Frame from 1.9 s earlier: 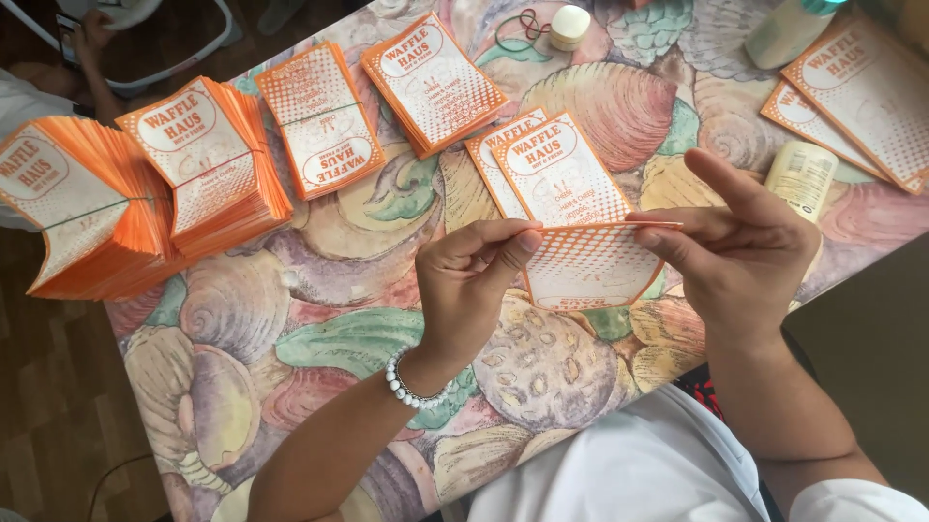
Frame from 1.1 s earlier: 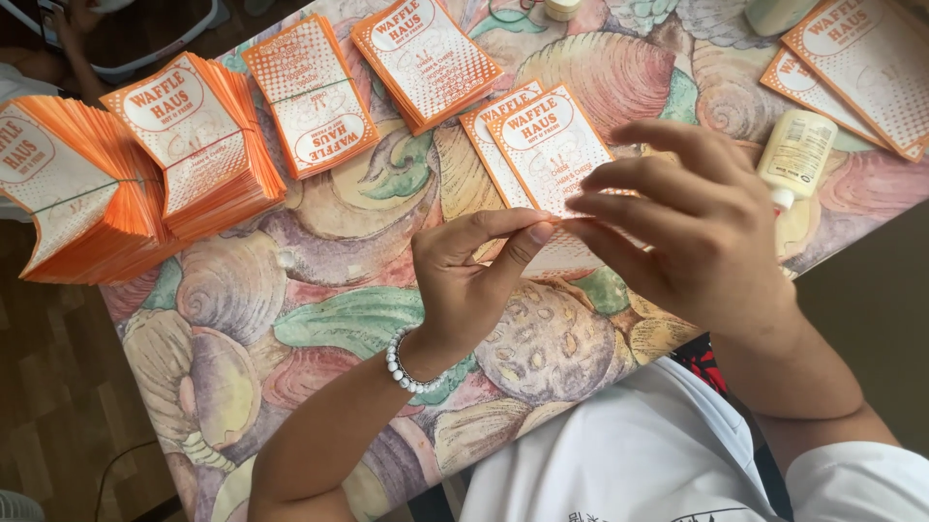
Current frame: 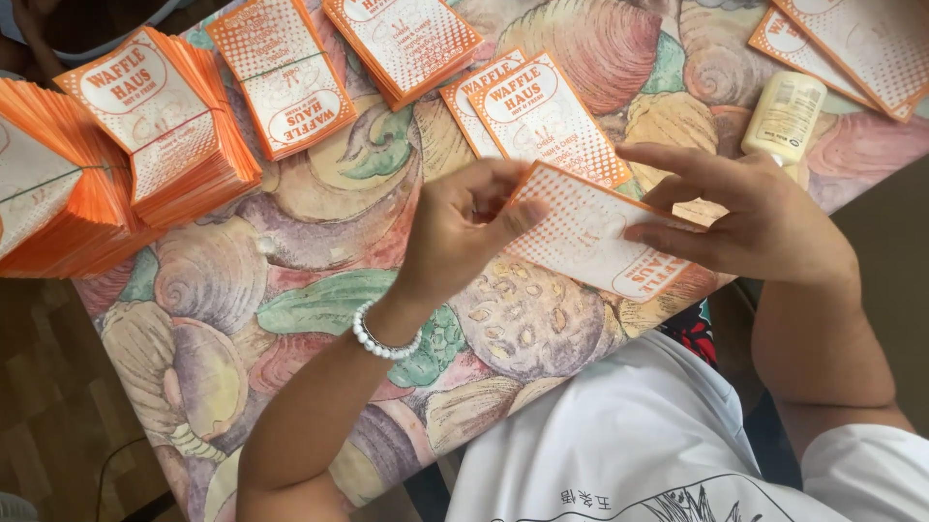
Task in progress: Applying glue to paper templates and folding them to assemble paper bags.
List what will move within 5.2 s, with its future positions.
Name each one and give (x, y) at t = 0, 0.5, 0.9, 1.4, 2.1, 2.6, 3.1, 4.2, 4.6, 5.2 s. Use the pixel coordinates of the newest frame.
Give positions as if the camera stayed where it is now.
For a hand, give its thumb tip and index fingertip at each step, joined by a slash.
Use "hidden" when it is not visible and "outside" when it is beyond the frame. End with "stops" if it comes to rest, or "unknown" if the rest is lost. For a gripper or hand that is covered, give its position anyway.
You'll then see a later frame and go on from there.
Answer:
orange and white Waffle Haus paper bag: (598, 232) (630, 185) (644, 179) (647, 175) (605, 218) (599, 208) (608, 218) (871, 98) (849, 52) (789, 118)
orange and white Waffle Haus paper bag: (546, 122) (546, 122) (546, 122) (546, 122) (546, 122) (546, 122) (546, 122) (546, 122) (546, 122) (576, 120)
left hand: (543, 208)/(541, 176) (519, 197)/(516, 165) (516, 189)/(518, 184) (519, 194)/(521, 188) (583, 321)/(581, 248) (571, 318)/(564, 258) (564, 321)/(565, 260) (599, 345)/(616, 290) (576, 291)/(574, 240) (569, 275)/(565, 200)
right hand: (637, 235)/(626, 151) (662, 193)/(723, 95) (691, 178)/(771, 95) (701, 173)/(782, 89) (595, 236)/(590, 223) (659, 175)/(653, 170) (640, 193)/(636, 190) outside (913, 44)/(925, 47) (627, 159)/(635, 108)

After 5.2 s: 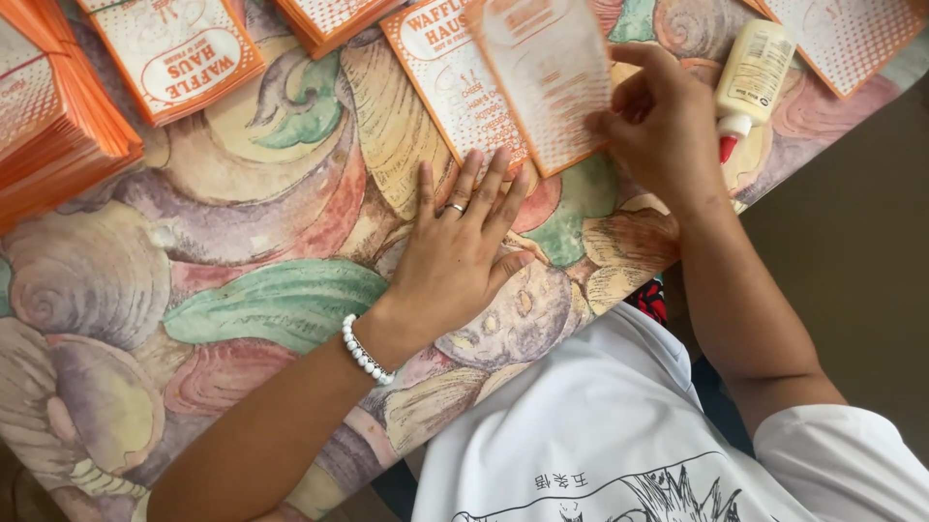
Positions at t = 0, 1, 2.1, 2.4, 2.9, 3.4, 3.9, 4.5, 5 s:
orange and white Waffle Haus paper bag: (544, 75) (566, 104) (570, 106) (572, 117) (569, 127) (572, 129) (567, 136) stops
glue bottle with red nozzle: (753, 78) (753, 78) (813, 68) (754, 117) (661, 193) (715, 148) (691, 168) (712, 148) (731, 145)
left hand: (536, 255)/(530, 170) (521, 250)/(540, 197) (533, 273)/(539, 216) stops
right hand: (595, 120)/(606, 59) (631, 156)/(599, 147) (851, 32)/(830, 32) (844, 161)/(822, 126) (611, 194)/(644, 187) (673, 143)/(736, 158) (650, 166)/(741, 175) (679, 135)/(755, 152) (697, 134)/(788, 138)

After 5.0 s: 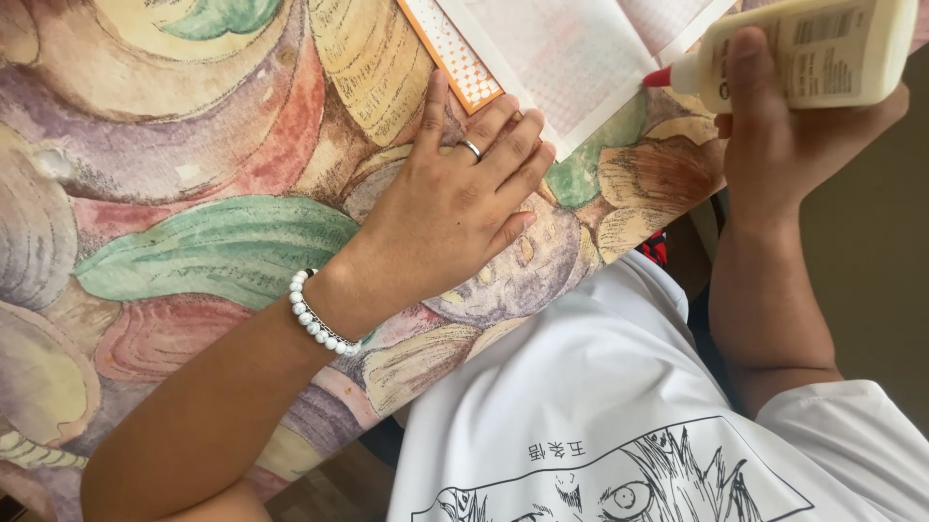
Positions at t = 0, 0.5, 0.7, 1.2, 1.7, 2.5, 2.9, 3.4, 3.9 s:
orange and white Waffle Haus paper bag: (595, 41) (593, 30) (588, 33) (627, 26) (620, 16) (610, 27) stops
glue bottle with red nozzle: (798, 55) (760, 69) (844, 27) (897, 22) (916, 32) (768, 77) (744, 84) (765, 63) (854, 19)
left hand: (529, 215)/(544, 148) (530, 218)/(545, 146) (538, 221)/(547, 146) outside (561, 72)/(590, 36) (569, 118)/(601, 37) (565, 120)/(594, 38) stops
right hand: (752, 40)/(871, 47) (703, 58)/(740, 83) outside/(859, 3) outside (891, 16)/(836, 39) (706, 55)/(729, 69) (685, 65)/(727, 60) (701, 42)/(740, 73) outside/(900, 3)

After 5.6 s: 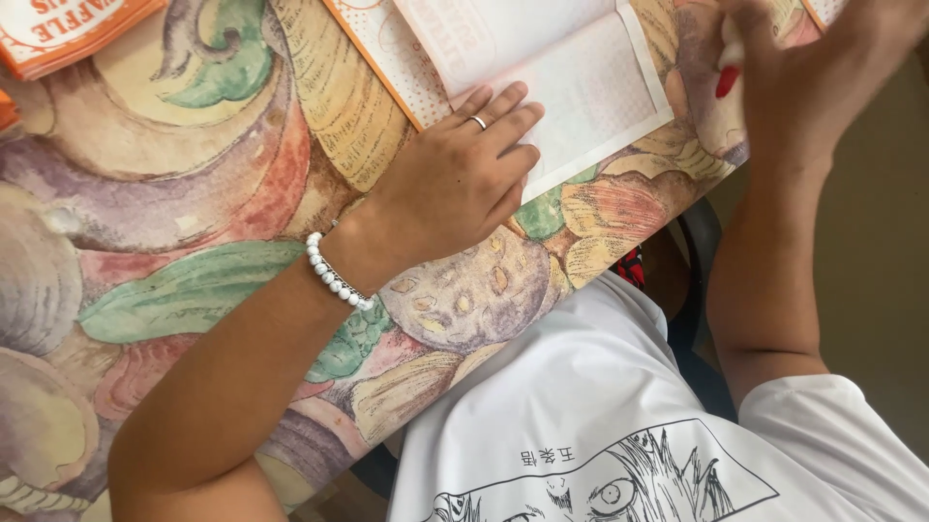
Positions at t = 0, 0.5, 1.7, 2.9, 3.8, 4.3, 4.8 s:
orange and white Waffle Haus paper bag: (544, 65) (559, 57) (658, 155) (599, 160) (606, 163) (583, 137) (523, 51)
left hand: (525, 171)/(523, 162) (519, 171)/(530, 161) (565, 155)/(564, 150) (552, 110)/(550, 95) (543, 128)/(542, 101) (518, 98)/(527, 73) outside

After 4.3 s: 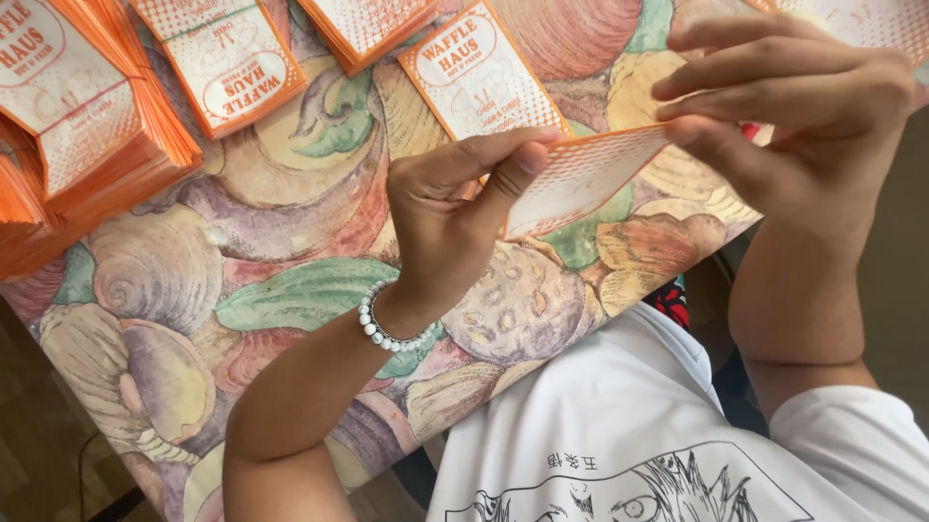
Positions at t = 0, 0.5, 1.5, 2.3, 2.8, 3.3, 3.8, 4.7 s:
orange and white Waffle Haus paper bag: (588, 177) (552, 117) (535, 106) (553, 168) (544, 185) (550, 178) (559, 170) (597, 204)
left hand: (536, 149)/(544, 133) (419, 87)/(455, 48) (438, 76)/(448, 81) (513, 232)/(499, 172) (512, 258)/(497, 189) (507, 255)/(499, 189) (506, 272)/(491, 196) (577, 351)/(568, 267)
right hand: (665, 121)/(668, 114) (618, 162)/(658, 53) (600, 42)/outside (570, 92)/(557, 72) (550, 138)/(531, 133) (584, 114)/(567, 114) (605, 92)/(589, 90) (639, 262)/(686, 186)

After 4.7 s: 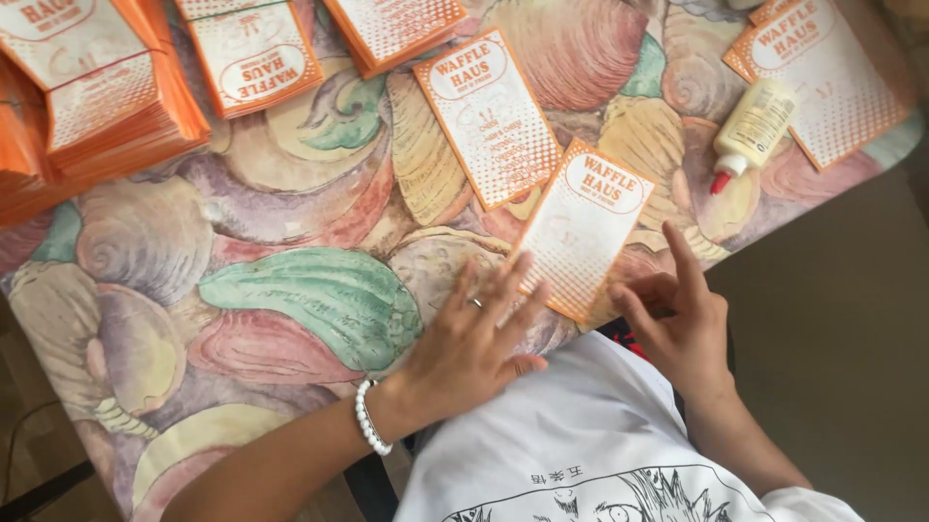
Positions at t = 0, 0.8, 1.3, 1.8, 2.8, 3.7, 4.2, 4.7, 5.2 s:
orange and white Waffle Haus paper bag: (581, 229) (829, 91) (826, 90) (826, 90) (826, 90) (826, 90) (826, 90) hidden hidden
orange and white Waffle Haus paper bag: (489, 119) (489, 119) (489, 119) (499, 117) (517, 152) (526, 166) (529, 169) (535, 174) (535, 175)
glue bottle with red nozzle: (753, 126) (753, 126) (753, 126) (753, 126) (753, 126) (636, 196) (557, 243) (622, 199) (612, 207)
left hand: (549, 364)/(548, 284) (550, 380)/(573, 342) (494, 242)/(493, 200) (499, 231)/(496, 180) (474, 246)/(480, 213) (487, 247)/(504, 203) stops
right hand: (613, 288)/(662, 223) (907, 120)/(896, 102) (615, 151)/(628, 125) (528, 174)/(521, 148) (761, 103)/(796, 89) (814, 111)/(870, 83) (523, 243)/(540, 226) (597, 187)/(616, 201) (585, 192)/(624, 195)

